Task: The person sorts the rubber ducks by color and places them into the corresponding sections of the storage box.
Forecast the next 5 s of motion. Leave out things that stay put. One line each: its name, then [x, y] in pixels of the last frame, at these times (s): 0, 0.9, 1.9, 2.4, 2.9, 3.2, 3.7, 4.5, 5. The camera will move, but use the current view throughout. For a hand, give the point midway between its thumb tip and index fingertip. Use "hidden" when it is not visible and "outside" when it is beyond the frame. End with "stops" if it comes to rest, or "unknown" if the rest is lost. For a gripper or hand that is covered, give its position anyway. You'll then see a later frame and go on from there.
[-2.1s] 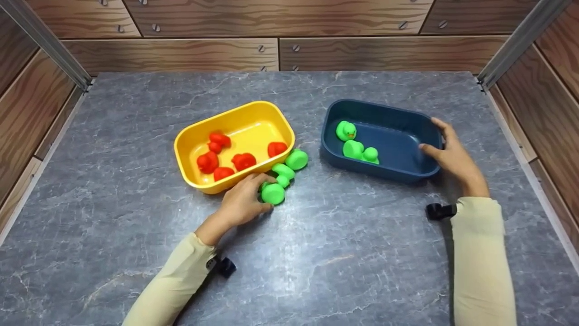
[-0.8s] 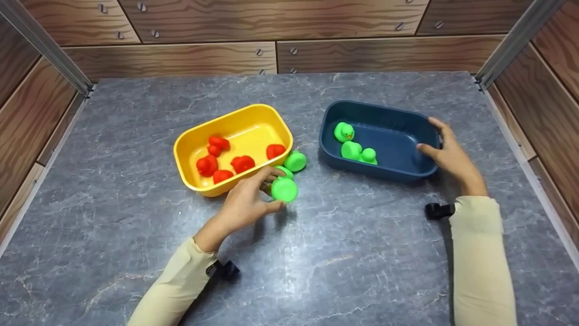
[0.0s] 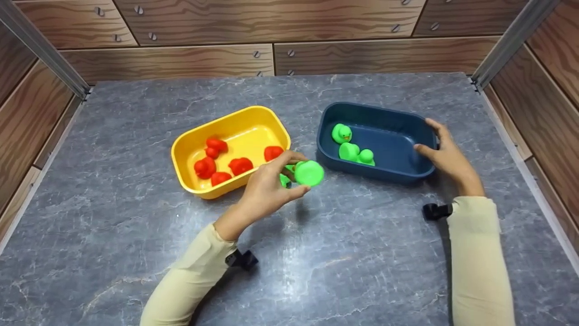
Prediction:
green rubber duck: [309, 173] [353, 157] [379, 145] [387, 147] [398, 161] stops
left hand: [316, 179] [360, 162] [385, 149] [393, 151] [399, 150] [395, 152] [376, 160] [329, 166] [302, 174]

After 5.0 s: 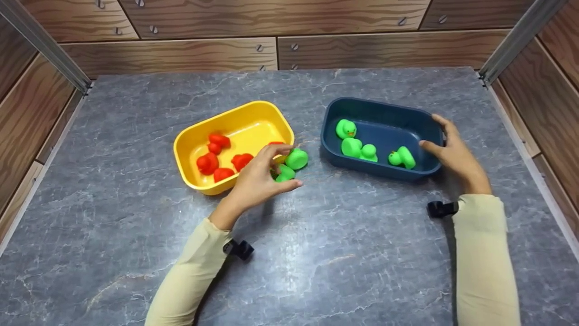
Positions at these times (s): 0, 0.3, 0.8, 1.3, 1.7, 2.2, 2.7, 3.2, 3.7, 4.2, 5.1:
green rubber duck: [285, 173] [285, 173] [285, 173] [285, 173] [286, 185] [280, 188] [279, 188] [283, 187] [299, 175] [322, 167] [350, 151]
left hand: [306, 170] [297, 176] [296, 183] [300, 184] [301, 190] [299, 195] [293, 195] [299, 193] [313, 182] [335, 174] [363, 157]

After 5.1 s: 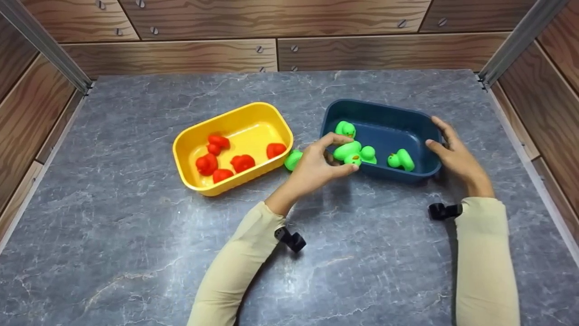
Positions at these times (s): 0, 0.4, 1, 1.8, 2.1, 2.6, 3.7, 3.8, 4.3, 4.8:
green rubber duck: [348, 153] [361, 147] [373, 143] [389, 161] stops
left hand: [362, 159] [375, 152] [387, 147] [393, 141] [390, 142] [376, 139] [320, 148] [319, 150] [318, 157] [321, 163]

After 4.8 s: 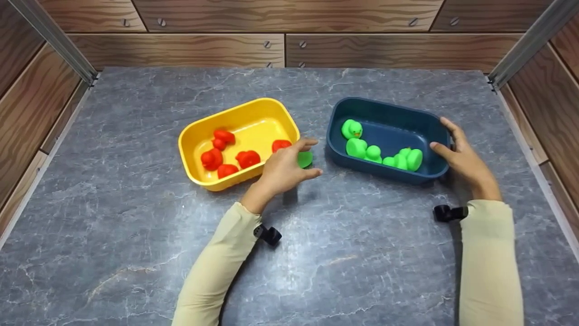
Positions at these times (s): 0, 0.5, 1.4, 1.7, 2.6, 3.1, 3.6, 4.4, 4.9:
green rubber duck: [304, 158] [304, 158] [304, 169] [310, 170] [306, 172] [306, 176] [318, 173] [341, 146] [367, 131]
left hand: [327, 161] [327, 164] [321, 173] [319, 173] [320, 180] [318, 183] [331, 179] [353, 152] [379, 138]

